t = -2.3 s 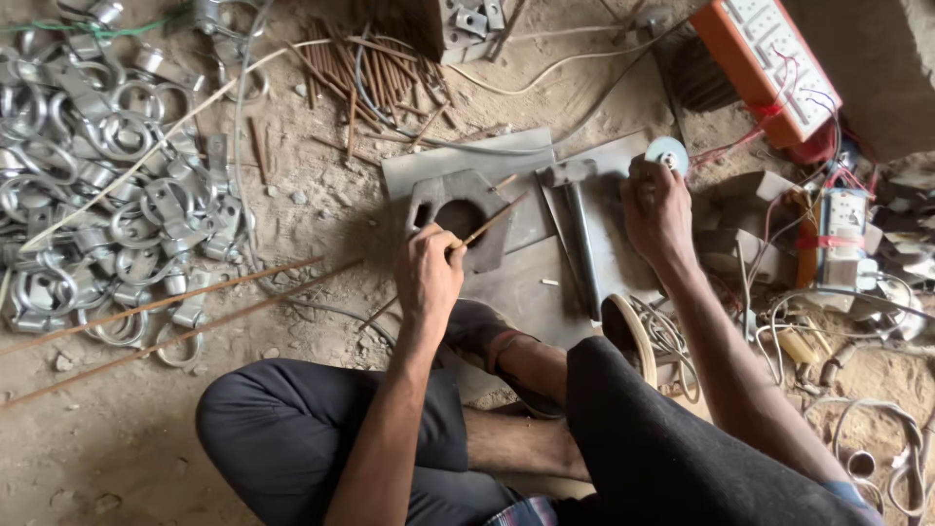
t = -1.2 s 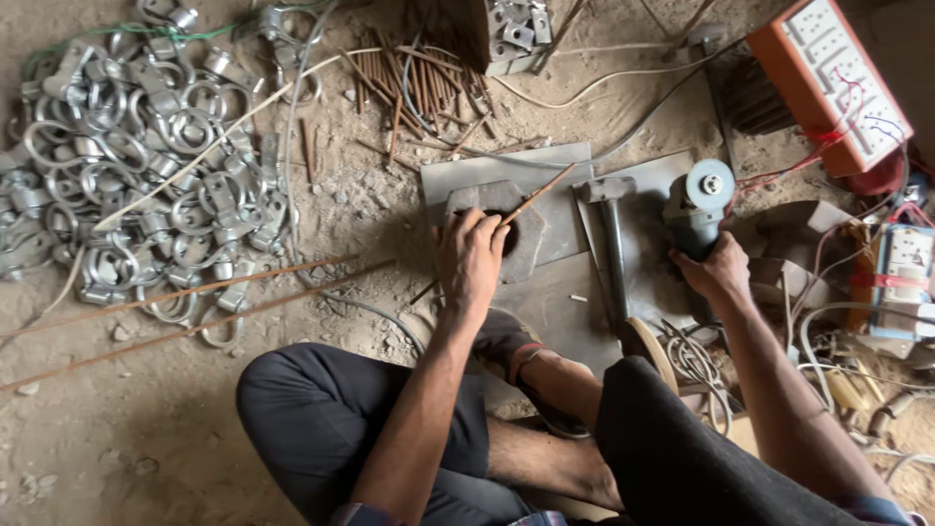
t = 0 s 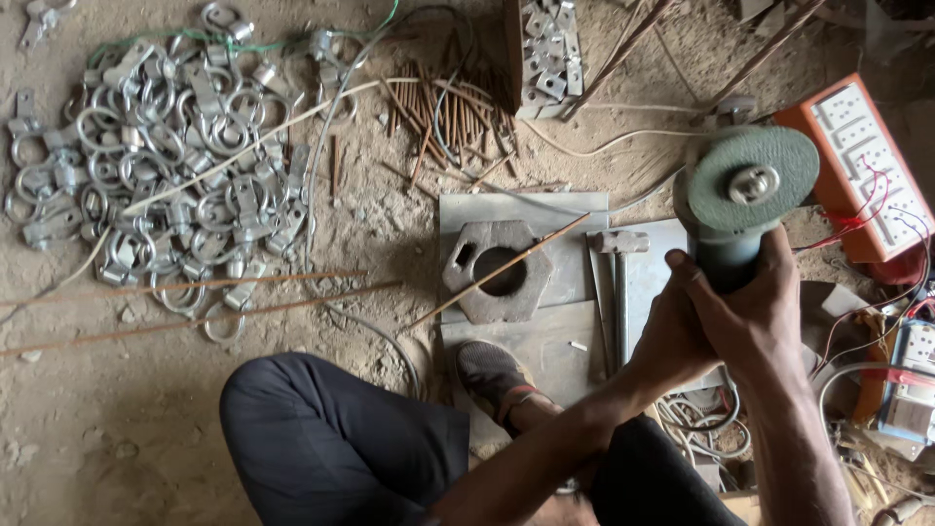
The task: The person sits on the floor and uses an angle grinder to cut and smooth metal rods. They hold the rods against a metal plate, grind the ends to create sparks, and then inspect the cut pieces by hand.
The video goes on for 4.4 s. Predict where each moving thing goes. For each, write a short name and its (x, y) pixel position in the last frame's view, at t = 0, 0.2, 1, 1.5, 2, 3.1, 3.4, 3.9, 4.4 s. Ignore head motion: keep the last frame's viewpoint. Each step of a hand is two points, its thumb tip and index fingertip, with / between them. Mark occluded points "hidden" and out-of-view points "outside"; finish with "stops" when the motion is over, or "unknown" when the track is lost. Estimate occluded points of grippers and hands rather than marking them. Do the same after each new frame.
angle grinder: (733, 226) (702, 243) (704, 240) (719, 248) (743, 243) (732, 230) (749, 230) (715, 231) (719, 244)
left hand: (763, 331)/(729, 260) (768, 342)/(743, 300) (736, 362)/(749, 309) (743, 375)/(757, 322) (756, 379)/(761, 324) (735, 366)/(750, 328) (725, 380)/(703, 292) (664, 371)/(649, 265) (705, 360)/(685, 274)
right hand: (676, 263)/(724, 210) (743, 236)/(713, 208) (732, 245)/(710, 230) (766, 256)/(729, 247) (795, 252)/(757, 252) (726, 280)/(734, 263) (703, 290)/(734, 268) (724, 253)/(705, 243) (771, 270)/(713, 245)

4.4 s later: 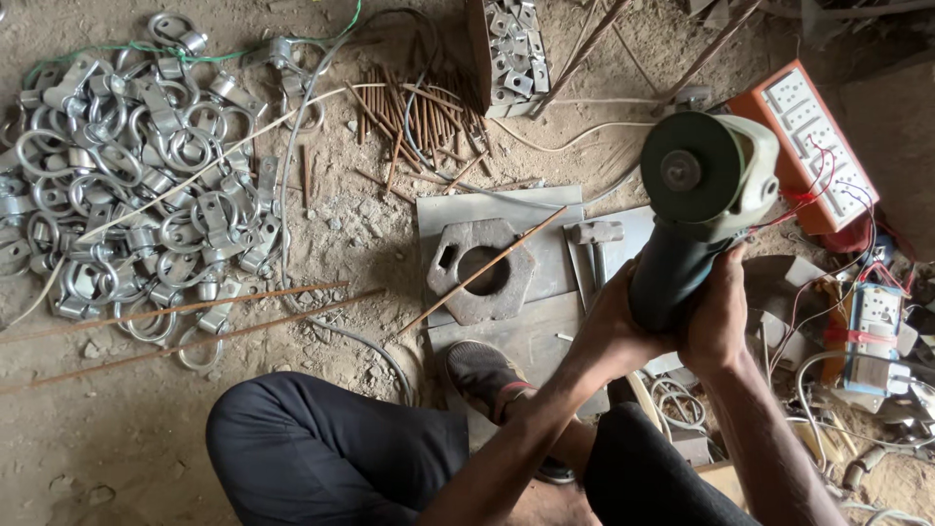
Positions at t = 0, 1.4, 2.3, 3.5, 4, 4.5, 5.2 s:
angle grinder: (694, 226) (652, 218) (652, 226) (597, 243) stops
long thin rusty rod: (481, 272) (493, 249) (492, 264) stops
left hand: (689, 342)/(663, 258) (491, 257)/(487, 251) (492, 270)/(490, 265) stops
right hand: (746, 249)/(686, 227) (626, 270)/(667, 241) (626, 277)/(662, 238) (590, 286)/(623, 250) (588, 286)/(622, 250) (587, 285)/(620, 247) (585, 284)/(617, 245)

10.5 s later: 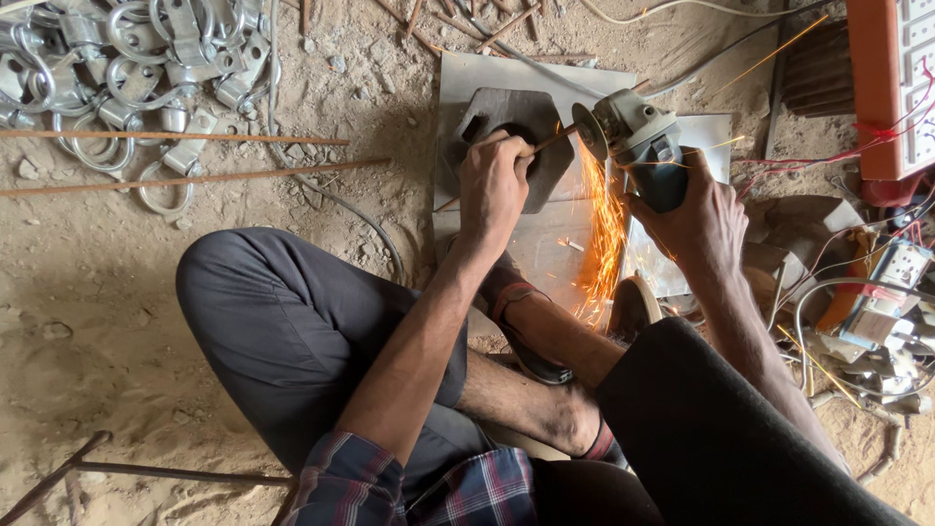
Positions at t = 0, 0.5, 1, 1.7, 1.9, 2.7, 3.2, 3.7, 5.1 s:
angle grinder: (647, 150) (645, 158) (644, 160) (758, 160) (782, 160) (739, 157) (725, 190) (691, 223) (716, 224)
long thin rusty rod: (538, 148) (537, 148) (534, 149) (519, 168) (525, 152) (500, 161) (541, 150) stops
left hand: (529, 155)/(524, 155) (528, 156)/(525, 155) (525, 157)/(523, 156) (516, 176)/(519, 168) (507, 170)/(501, 165) (495, 170)/(493, 160) (519, 167)/(517, 157) stops
right hand: (626, 201)/(674, 163) (625, 206)/(673, 169) (622, 208)/(672, 167) (709, 214)/(810, 178) (723, 204)/(800, 179) (707, 204)/(777, 189) (689, 231)/(763, 192) (665, 258)/(687, 232) (753, 230)/(764, 221)

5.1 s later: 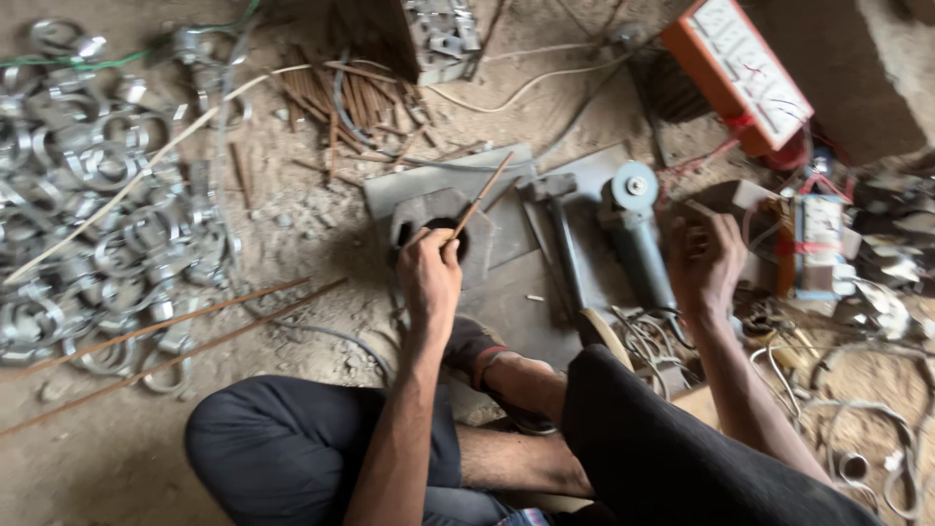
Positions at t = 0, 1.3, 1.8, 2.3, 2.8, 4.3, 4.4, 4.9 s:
long thin rusty rod: (462, 226) (460, 238) (434, 247) (453, 228) (403, 231) (417, 259) (419, 255) (420, 249)
short rusty rod piece: (497, 199) (497, 199) (497, 199) (497, 199) hidden (398, 278) stops
short rusty rod piece: hidden hidden (571, 226) (588, 276) hidden (424, 268) (427, 267) (430, 262)
left hand: (455, 241)/(450, 233) (461, 247)/(459, 238) (438, 250)/(432, 244) (479, 219)/(464, 202) (461, 182)/(461, 188) (396, 283)/(397, 273) (399, 283)/(396, 275) (401, 278)/(395, 272)
right hand: (678, 221)/(685, 210) (514, 243)/(513, 213) (572, 236)/(574, 226) (589, 296)/(595, 281) (610, 300)/(629, 285) (430, 301)/(439, 284) (435, 297)/(443, 277) (435, 295)/(443, 276)

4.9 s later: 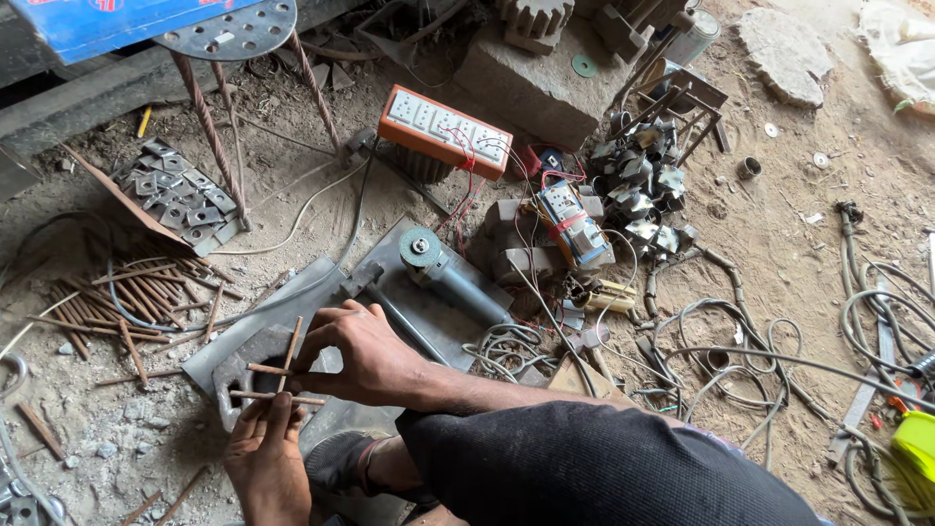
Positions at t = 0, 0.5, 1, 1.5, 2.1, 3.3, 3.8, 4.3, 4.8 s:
long thin rusty rod: (288, 364) (285, 364) (287, 364) (285, 364) (284, 365) (277, 369) (277, 375) (263, 364) (274, 380)
short rusty rod piece: (278, 397) (274, 394) (277, 393) (275, 394) (280, 392) (264, 396) (260, 397) (236, 389) (258, 394)
short rusty rod piece: (278, 370) (280, 369) (288, 368) (285, 371) (299, 368) (270, 359) (272, 354) (266, 357) (259, 360)
left hand: (282, 399)/(275, 397) (275, 398)/(273, 394) (275, 399)/(273, 393) (276, 400)/(272, 396) (278, 399)/(279, 393) (259, 401)/(260, 393) (258, 405)/(256, 397) (237, 395)/(225, 385) (254, 400)/(257, 392)
right hand: (296, 394)/(299, 374) (301, 391)/(302, 374) (306, 389)/(307, 373) (307, 391)/(307, 375) (298, 365)/(300, 345) (290, 374)/(283, 359) (298, 368)/(292, 359) (203, 122)/(205, 30) (283, 377)/(279, 363)

